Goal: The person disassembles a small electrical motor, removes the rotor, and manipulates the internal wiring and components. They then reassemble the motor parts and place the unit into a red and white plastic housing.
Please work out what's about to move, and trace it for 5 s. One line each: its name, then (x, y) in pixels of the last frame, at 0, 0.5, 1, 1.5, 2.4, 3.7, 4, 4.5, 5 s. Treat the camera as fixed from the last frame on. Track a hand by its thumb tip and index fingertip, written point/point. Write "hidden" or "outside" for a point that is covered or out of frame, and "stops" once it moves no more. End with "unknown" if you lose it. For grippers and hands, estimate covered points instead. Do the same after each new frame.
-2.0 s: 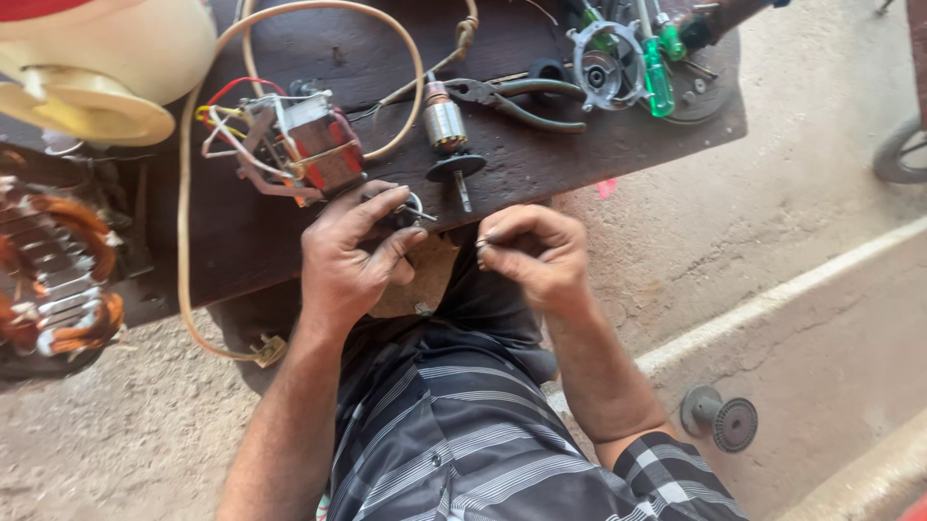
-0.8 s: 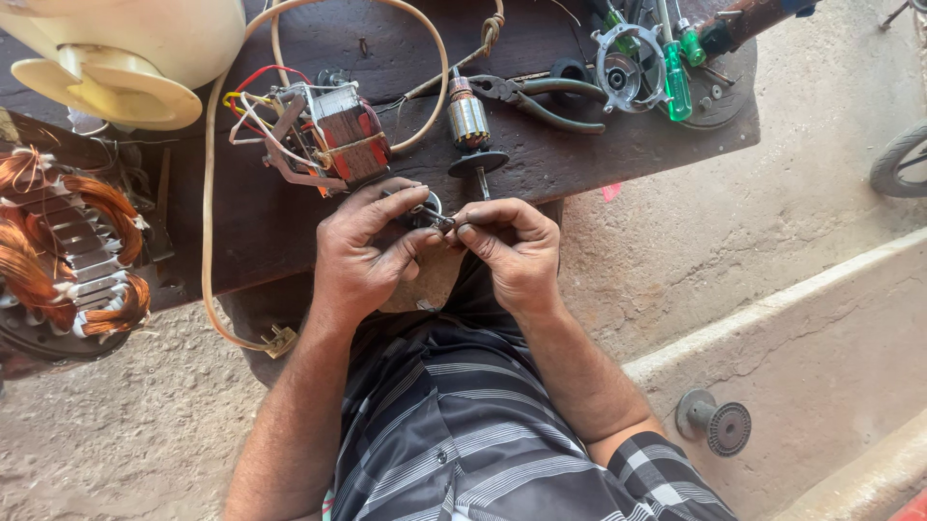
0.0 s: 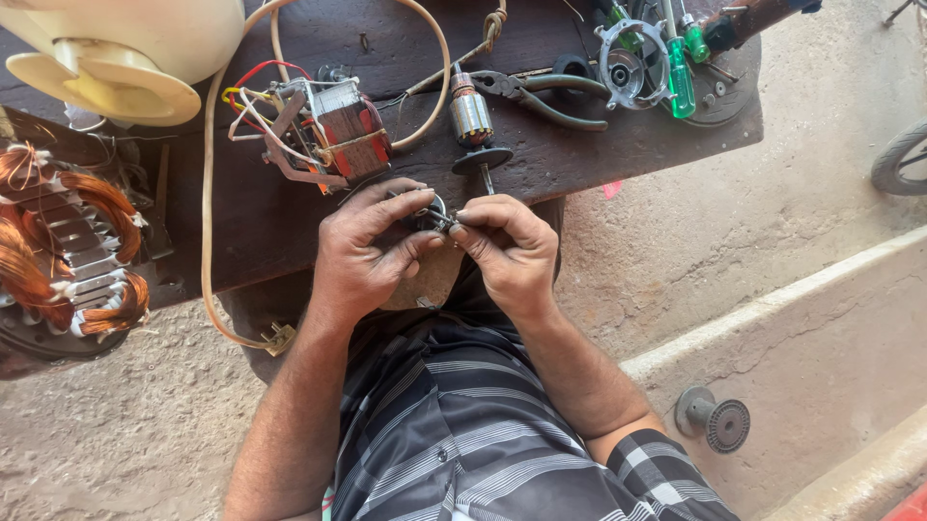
small black round motor part: (430, 216) (429, 213) (429, 216) (430, 200) (461, 230) (225, 86) (205, 67) outside hidden
left hand: (436, 239)/(428, 193) (434, 238)/(428, 192) (437, 238)/(431, 193) (437, 221)/(431, 184) (459, 254)/(459, 209) (262, 124)/(199, 39) (248, 106)/(172, 11) outside outside
right hand: (453, 235)/(461, 217) (445, 230)/(454, 208) (448, 235)/(450, 216) (463, 236)/(476, 226) (569, 220)/(585, 213) outside outside outside outside

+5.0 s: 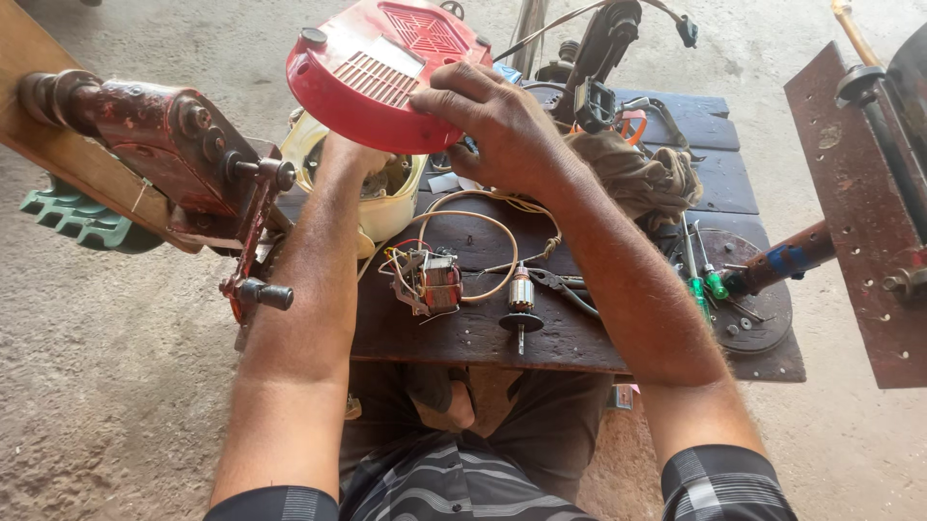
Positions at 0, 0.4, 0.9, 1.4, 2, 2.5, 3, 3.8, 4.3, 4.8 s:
red vented plastic cover: (388, 72) (396, 78) hidden hidden hidden (402, 141) stops
black rubber disc: (613, 287) (613, 287) (613, 287) (613, 287) (613, 287) (613, 287) (613, 287) (624, 287) (625, 251) hidden
left hand: (402, 114)/(402, 105) (393, 113)/(386, 102) (430, 343)/(435, 333) (431, 391)/(425, 388) (480, 380)/(483, 368) (516, 386)/(522, 369) (529, 378)/(533, 360) (625, 289)/(625, 266) (633, 264)/(619, 240) (601, 276)/(604, 271)

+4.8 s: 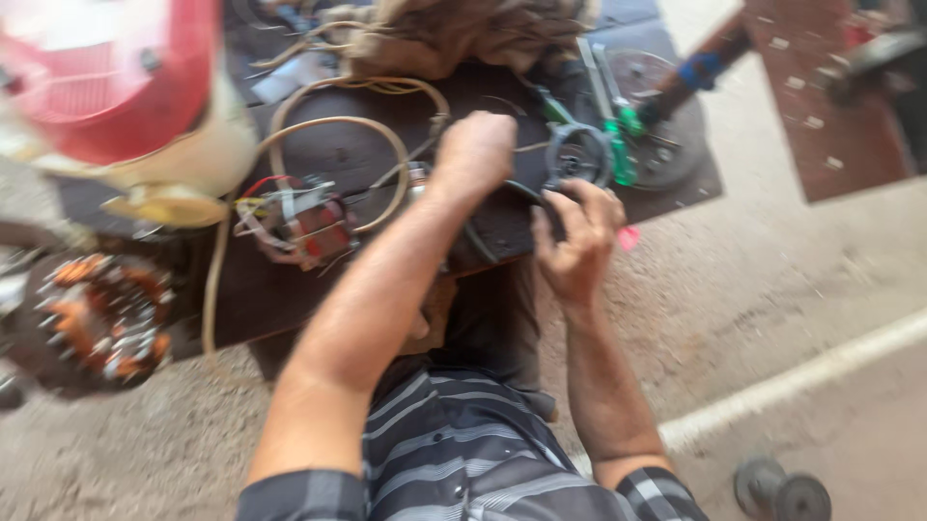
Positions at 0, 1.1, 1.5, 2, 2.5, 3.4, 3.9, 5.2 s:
red vented plastic cover: (104, 69) (104, 69) (104, 69) (104, 69) (104, 69) (97, 29) outside outside
round metal motor end bracket: (578, 159) (565, 150) (565, 150) (565, 150) (551, 131) (184, 262) (95, 181) (172, 108)
black rubber disc: hidden (247, 148) (365, 158) (423, 194) (404, 168) hidden hidden hidden
left hand: (495, 153)/(498, 145) (227, 129)/(243, 102) (340, 132)/(363, 115) (418, 159)/(438, 148) (428, 155)/(437, 137) (175, 286)/(189, 278) (96, 218)/(126, 202) (98, 71)/(81, 66)
right hand: (538, 210)/(549, 192) (328, 133)/(323, 124) (400, 137)/(395, 112) (576, 214)/(608, 184) (539, 184)/(559, 168) (162, 107)/(84, 94) (150, 15)/outside (162, 58)/outside

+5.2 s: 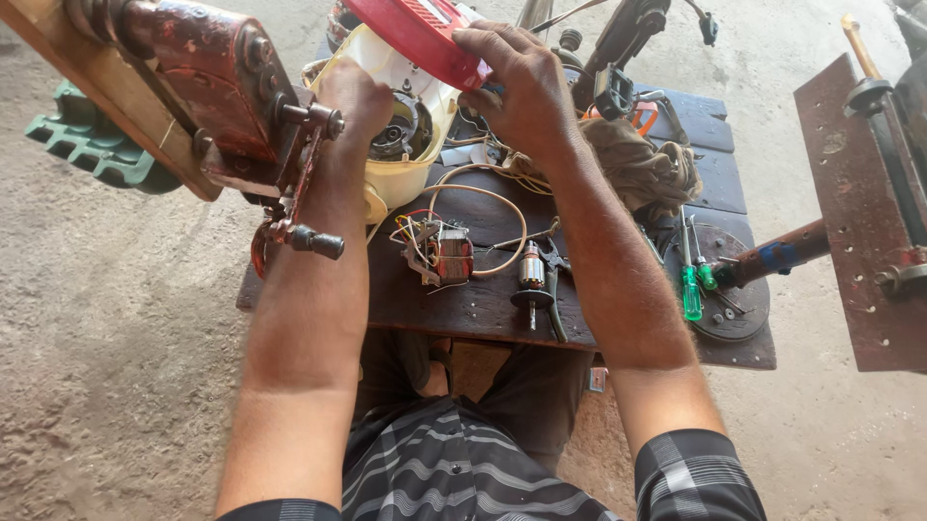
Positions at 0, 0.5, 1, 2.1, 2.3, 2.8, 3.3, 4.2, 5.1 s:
red vented plastic cover: (423, 32) (388, 110) (346, 122) (346, 122) (346, 122) (346, 122) (346, 122) (393, 82) (373, 37)
left hand: (372, 89)/(360, 81) (481, 266)/(481, 242) (437, 309)/(435, 296) (526, 328)/(531, 313) (495, 331)/(500, 319) (409, 290)/(403, 276) (416, 285)/(409, 270) (431, 172)/(400, 124) (387, 101)/(353, 48)
right hand: (458, 99)/(456, 36) (441, 147)/(427, 123) (600, 194)/(614, 178) (644, 299)/(649, 296) (607, 308)/(614, 304) (494, 242)/(494, 235) (523, 197)/(525, 192) (448, 157)/(448, 155) (403, 103)/(403, 91)

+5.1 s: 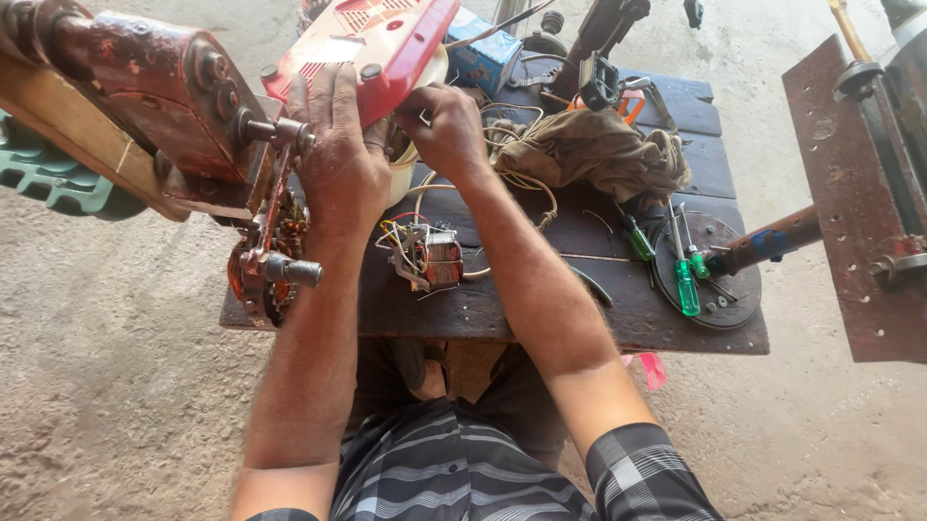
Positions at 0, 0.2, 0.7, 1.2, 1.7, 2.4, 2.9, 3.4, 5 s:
red vented plastic cover: (365, 51) (370, 46) (372, 56) (455, 78) stops
dark-handled pliers: (588, 285) (588, 285) (588, 285) (588, 285) (588, 285) (588, 285) (588, 285) (588, 285) (601, 241)
crumpled khaki rag: (594, 151) (594, 151) (594, 151) (609, 146) (605, 145) (598, 145) (585, 139) (552, 105) hidden
small dark green screwdriver: (637, 239) (637, 239) (637, 239) (637, 239) (637, 239) (637, 239) (604, 253) hidden (639, 232)
left hand: (383, 118)/(345, 66) (386, 113)/(347, 62) (391, 146)/(367, 90) (450, 195)/(435, 159) (507, 242)/(508, 212) (581, 87)/(578, 90) (544, 53)/(540, 56) (497, 46)/(492, 48) unknown
right hand: (399, 117)/(398, 104) (391, 106)/(392, 95) (524, 117)/(528, 103) (614, 138)/(618, 121) unknown

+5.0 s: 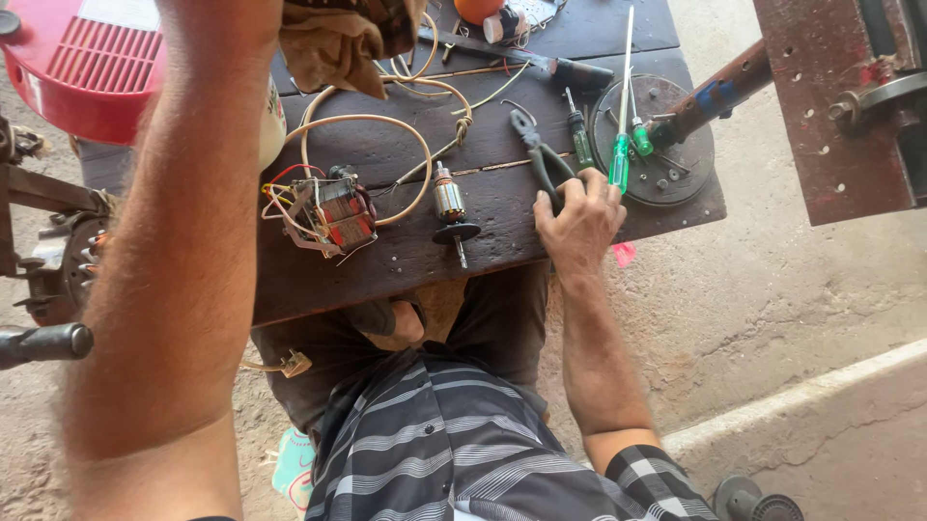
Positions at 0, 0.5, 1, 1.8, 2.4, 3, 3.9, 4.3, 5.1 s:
dark-handled pliers: (543, 156) (564, 176) stops
crumpled khaki rag: hidden hidden (523, 47) (517, 113) stops
motor stator with coloured wires: (332, 213) (332, 213) (332, 213) (332, 213) (300, 228) (273, 298) (237, 361) (228, 366) (294, 305)
beige power cord: (365, 120) (379, 108) (338, 104) (338, 104) (338, 104) (338, 104) (355, 88) (345, 97) (324, 101)
right hand: (537, 196)/(555, 190) (460, 122)/(468, 112) (527, 108)/(558, 73) (518, 123)/(524, 86) (318, 244)/(332, 161) (318, 315)/(312, 234) (412, 105)/(419, 91) (430, 86)/(436, 71) (359, 329)/(420, 181)

